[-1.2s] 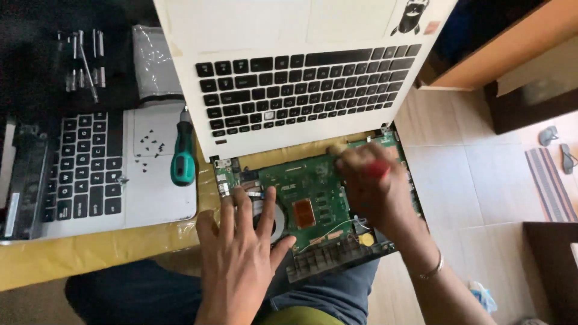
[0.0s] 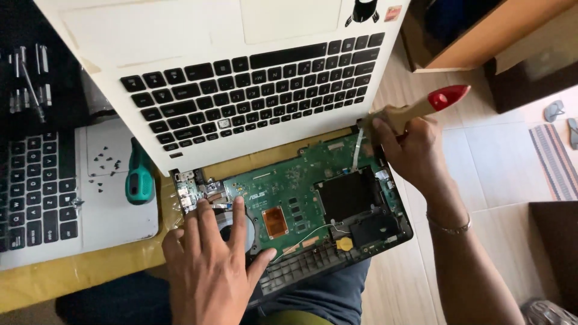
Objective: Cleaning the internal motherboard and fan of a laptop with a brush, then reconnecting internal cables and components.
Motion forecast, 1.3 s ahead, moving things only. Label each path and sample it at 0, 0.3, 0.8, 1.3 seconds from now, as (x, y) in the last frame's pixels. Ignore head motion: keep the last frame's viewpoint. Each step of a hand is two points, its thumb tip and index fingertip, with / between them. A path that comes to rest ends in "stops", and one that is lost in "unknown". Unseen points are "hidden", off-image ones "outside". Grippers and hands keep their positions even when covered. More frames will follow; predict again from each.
wooden paintbrush with red tip: (414, 110) (402, 111) (421, 180) (442, 193)
right hand: (377, 131)/(379, 133) (374, 128)/(377, 140) (397, 192)/(417, 207) (411, 214)/(406, 208)

